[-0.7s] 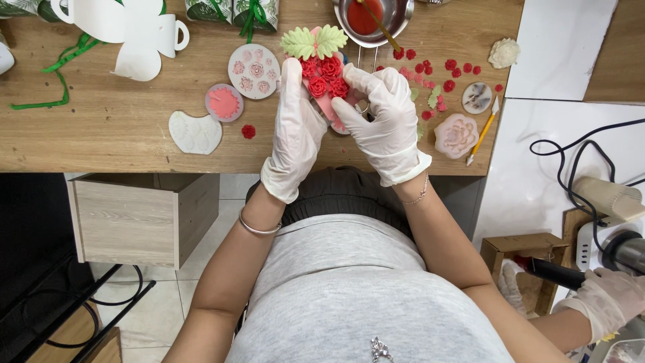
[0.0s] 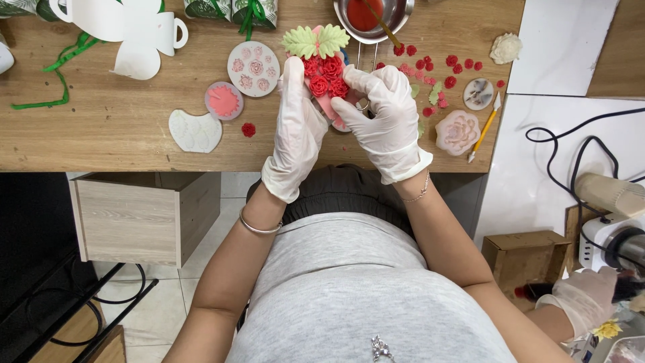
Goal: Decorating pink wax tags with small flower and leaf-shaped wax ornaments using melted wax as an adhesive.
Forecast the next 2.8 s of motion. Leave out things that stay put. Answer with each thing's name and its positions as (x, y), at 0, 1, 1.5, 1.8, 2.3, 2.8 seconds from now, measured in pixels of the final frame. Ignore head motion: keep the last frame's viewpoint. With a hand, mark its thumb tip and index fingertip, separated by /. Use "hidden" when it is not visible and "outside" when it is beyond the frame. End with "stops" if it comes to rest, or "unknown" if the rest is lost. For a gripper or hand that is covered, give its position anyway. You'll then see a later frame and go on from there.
pink wax tag with red roses and green leaves: (324, 76) (315, 73) (307, 79) (310, 83) (297, 83) (298, 80)
gold spoon: (381, 23) (381, 23) (381, 23) (381, 23) outside (387, 10)
left hand: (286, 63)/(318, 34) (326, 75)/(312, 50) (318, 82)/(297, 54) (283, 73)/(300, 50) (249, 77)/(285, 51) (251, 71)/(286, 44)
right hand: (335, 103)/(348, 72) (473, 54)/(477, 40) (500, 61)/(497, 59) (382, 31)/(422, 4) outside outside

